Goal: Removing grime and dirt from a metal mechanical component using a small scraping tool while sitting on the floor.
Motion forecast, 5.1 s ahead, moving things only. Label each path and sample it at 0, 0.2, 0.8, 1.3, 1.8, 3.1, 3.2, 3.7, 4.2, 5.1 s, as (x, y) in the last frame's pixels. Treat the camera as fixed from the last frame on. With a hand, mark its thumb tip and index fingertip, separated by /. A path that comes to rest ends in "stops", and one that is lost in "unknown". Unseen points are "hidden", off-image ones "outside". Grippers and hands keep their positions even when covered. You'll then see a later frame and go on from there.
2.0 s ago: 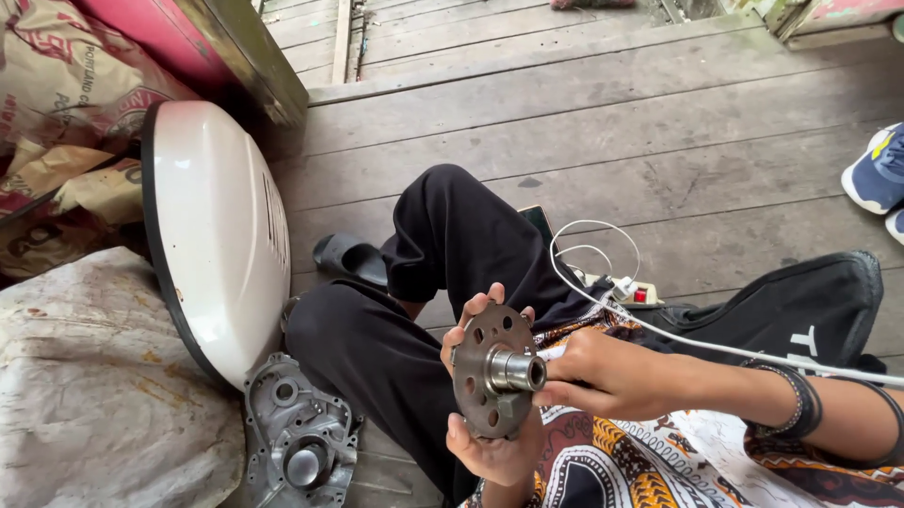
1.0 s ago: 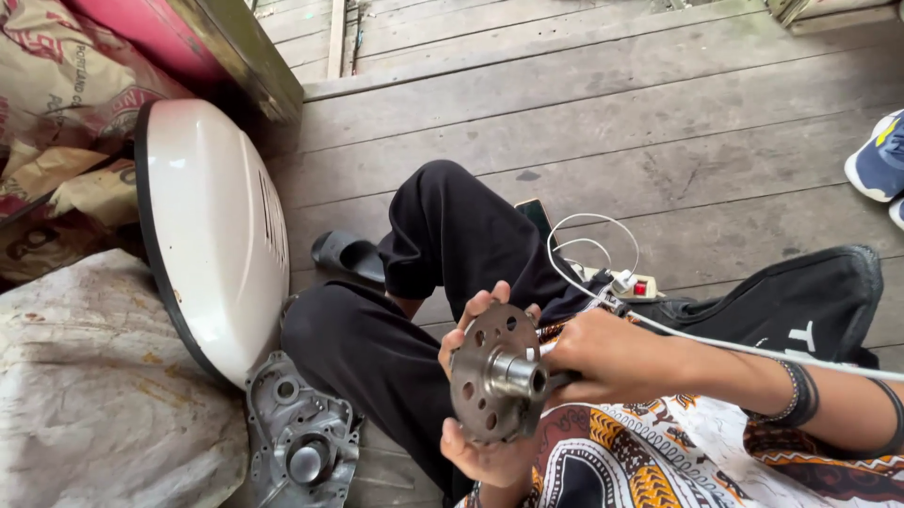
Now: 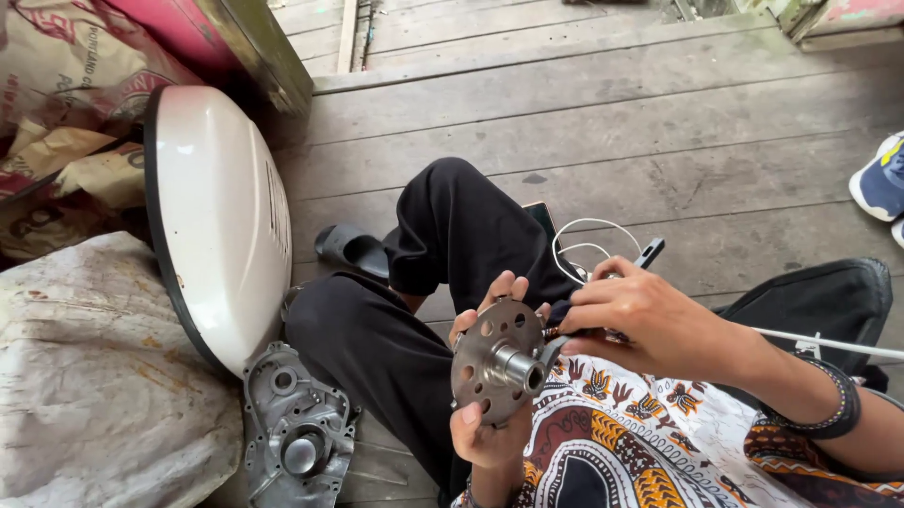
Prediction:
perforated metal disc with shaft: (500, 363) (495, 358) (479, 347) (491, 349) (502, 340) (504, 373) (503, 373) (505, 374) (511, 388) (515, 393)
small black cleaning brush: (593, 305) (583, 329) (572, 316) (570, 327) (589, 325) (569, 332) (565, 349) (563, 346) (564, 333) (563, 342)
left hand: (481, 407)/(477, 308) (466, 401)/(463, 305) (410, 373)/(434, 297) (424, 378)/(451, 308) (436, 363)/(458, 290) (502, 429)/(481, 323) (499, 430)/(476, 328) (505, 435)/(476, 332) (516, 449)/(490, 346) (519, 454)/(497, 356)
right hand: (567, 351)/(570, 339) (565, 370)/(570, 357) (571, 325)/(579, 326) (561, 339)/(562, 329) (574, 333)/(581, 335) (558, 345)/(557, 332) (550, 368)/(565, 361) (551, 365)/(567, 361) (556, 352)/(575, 346) (554, 365)/(581, 357)

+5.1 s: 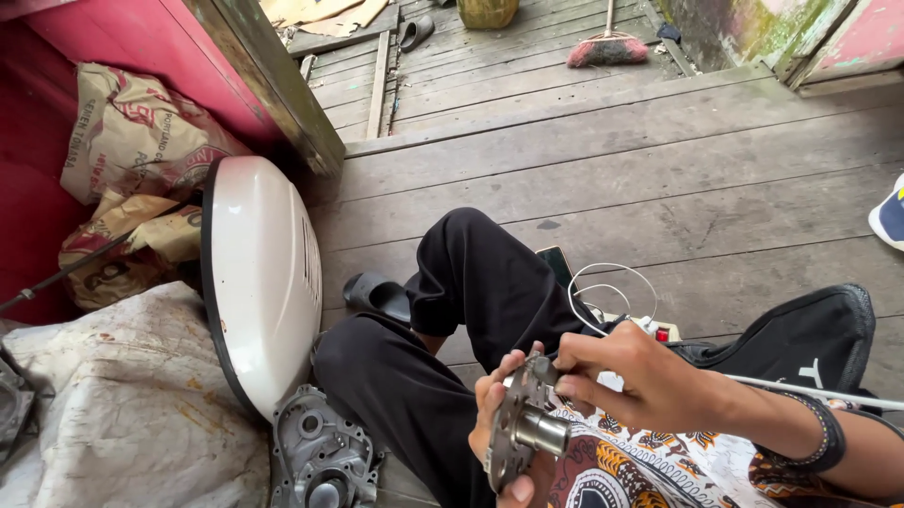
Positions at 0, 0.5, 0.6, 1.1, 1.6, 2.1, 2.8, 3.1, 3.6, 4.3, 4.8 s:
perforated metal disc with shaft: (521, 422) (514, 424) (516, 426) (506, 424) (496, 419) (515, 423) (517, 419) (510, 418) (522, 419) (521, 417) (516, 416)
small black cleaning brush: (569, 373) (568, 382) (567, 367) (563, 390) (574, 349) (571, 386) (563, 390) (558, 388) (570, 388) (572, 367) (566, 380)
left hand: (526, 482)/(503, 386) (523, 486)/(495, 392) (521, 491)/(494, 396) (510, 429)/(482, 407) (473, 480)/(468, 383) (504, 486)/(497, 386) (512, 483)/(499, 382) (508, 483)/(488, 384) (517, 481)/(502, 382) (520, 479)/(501, 378) (511, 474)/(501, 375)
right hand: (561, 395)/(587, 387) (564, 401)/(579, 394) (561, 386)/(583, 379) (560, 407)/(579, 396) (571, 364)/(568, 346) (571, 401)/(575, 390) (565, 415)/(579, 403) (562, 411)/(575, 396) (566, 417)/(585, 404) (568, 388)/(590, 381) (566, 407)/(589, 391)

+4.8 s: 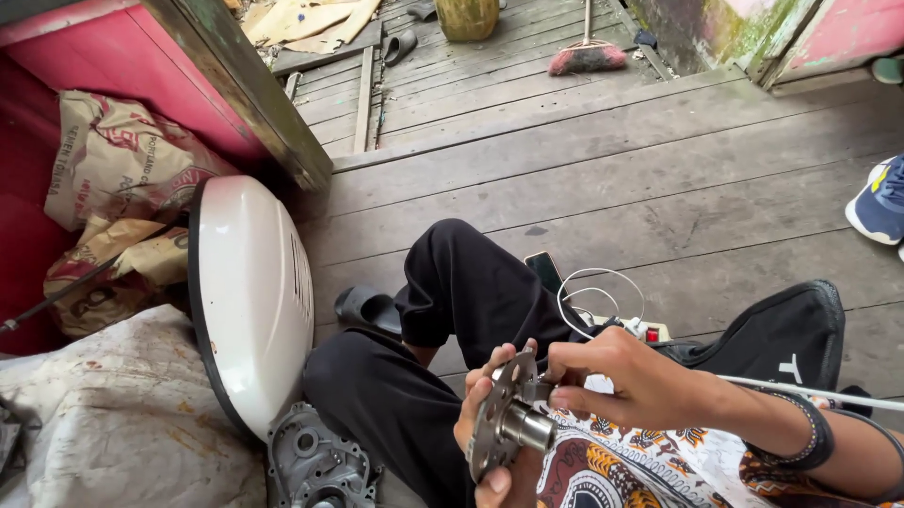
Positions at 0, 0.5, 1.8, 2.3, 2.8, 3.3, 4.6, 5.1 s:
perforated metal disc with shaft: (506, 418) (501, 427) (538, 389) (543, 367) (626, 302) (564, 304) (589, 314) (560, 309)
small black cleaning brush: (555, 381) (551, 382) (563, 334) (601, 317) (714, 273) (671, 269) (653, 318) (632, 303)
right hand: (556, 407)/(579, 392) (549, 411)/(564, 404) (547, 379)/(576, 381) (569, 345)/(587, 358) (655, 296)/(652, 277) (705, 267)/(638, 245) (634, 320)/(663, 305) (625, 313)/(639, 299)

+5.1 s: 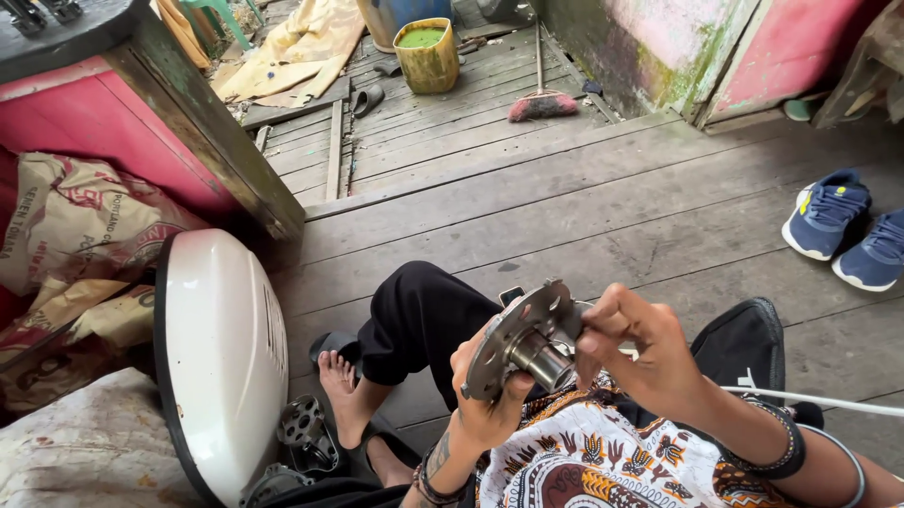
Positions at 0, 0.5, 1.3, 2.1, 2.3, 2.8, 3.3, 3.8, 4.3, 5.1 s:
perforated metal disc with shaft: (523, 343) (514, 349) (486, 343) (497, 361) (497, 362) (497, 360) (448, 379) (494, 399) (488, 386) (490, 398)
small black cleaning brush: (590, 332) (575, 367) (578, 360) (582, 365) (570, 364) (577, 350) (562, 353) (547, 379) (544, 370) (541, 378)
left hand: (530, 376)/(531, 323) (528, 381)/(504, 312) (462, 381)/(464, 311) (466, 402)/(482, 344) (457, 412)/(474, 313) (475, 428)/(482, 282) (423, 441)/(430, 327) (488, 475)/(510, 352) (467, 454)/(506, 341) (477, 463)/(509, 353)
right hand: (585, 341)/(596, 328) (558, 354)/(570, 339) (551, 388)/(562, 365) (554, 394)/(568, 375) (559, 394)/(561, 376) (558, 383)/(562, 367) (562, 358)/(563, 365) (550, 394)/(546, 397) (543, 394)/(551, 408) (546, 398)/(547, 405)

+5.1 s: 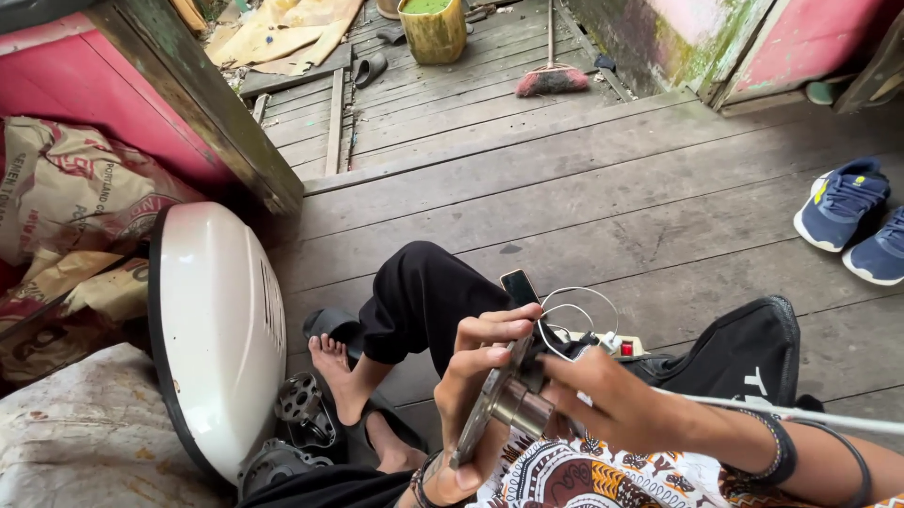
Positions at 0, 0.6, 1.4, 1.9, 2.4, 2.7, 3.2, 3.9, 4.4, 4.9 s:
perforated metal disc with shaft: (499, 399) (516, 411) (504, 414) (516, 407) (532, 420) (506, 415) (505, 408) (523, 398) (512, 395) (508, 393)
small black cleaning brush: (545, 374) (549, 387) (564, 383) (550, 373) (553, 379) (536, 395) (542, 391) (555, 371) (566, 372) (560, 379)
left hand: (483, 468)/(520, 352) (511, 496)/(531, 375) (482, 495)/(518, 381) (509, 493)/(534, 374) (525, 495)/(546, 400) (500, 491)/(514, 385) (495, 471)/(517, 367) (499, 464)/(542, 356) (485, 457)/(532, 354) (476, 462)/(526, 353)
right hand: (550, 395)/(551, 402) (549, 406)/(536, 407) (557, 391)/(556, 411) (555, 385)/(560, 401) (553, 397)/(566, 407) (546, 408)/(556, 412) (546, 408)/(560, 414) (567, 382)/(576, 383) (565, 383)/(577, 385) (570, 387)/(560, 379)

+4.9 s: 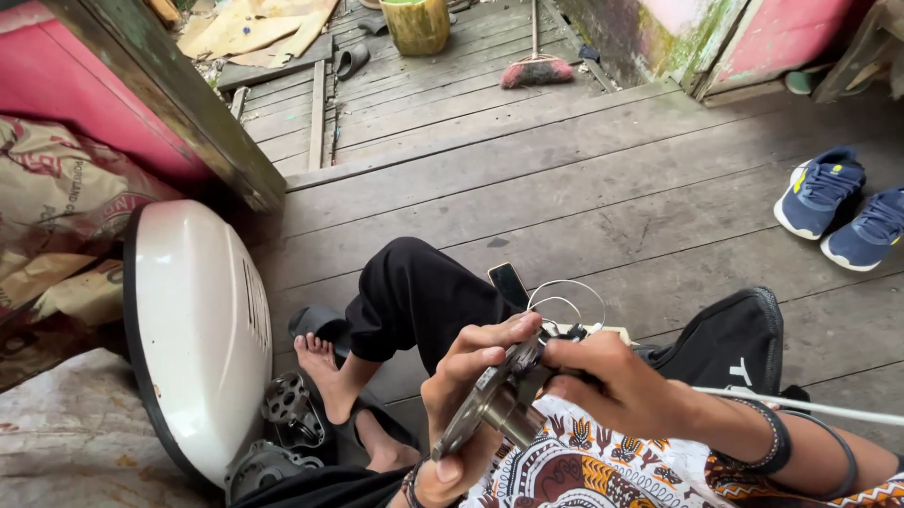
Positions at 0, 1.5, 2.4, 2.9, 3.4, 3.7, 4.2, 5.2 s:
perforated metal disc with shaft: (492, 397) (505, 390) (526, 374) (525, 373) (523, 373) (523, 377) (519, 376) (525, 384)
small black cleaning brush: (548, 375) (561, 354) (580, 331) (581, 329) (581, 337) (584, 339) (571, 353) (579, 349)
left hand: (459, 470)/(510, 354) (486, 461)/(525, 343) (530, 419)/(561, 311) (513, 415)/(554, 317) (508, 420)/(552, 315) (503, 419)/(554, 324) (496, 414)/(549, 322) (494, 419)/(553, 325)
right hand: (558, 383)/(548, 376) (556, 373)/(554, 363) (565, 357)/(577, 347) (565, 353)/(575, 346) (566, 353)/(573, 348) (571, 357)/(577, 355) (564, 367)/(581, 363) (564, 370)/(576, 360)

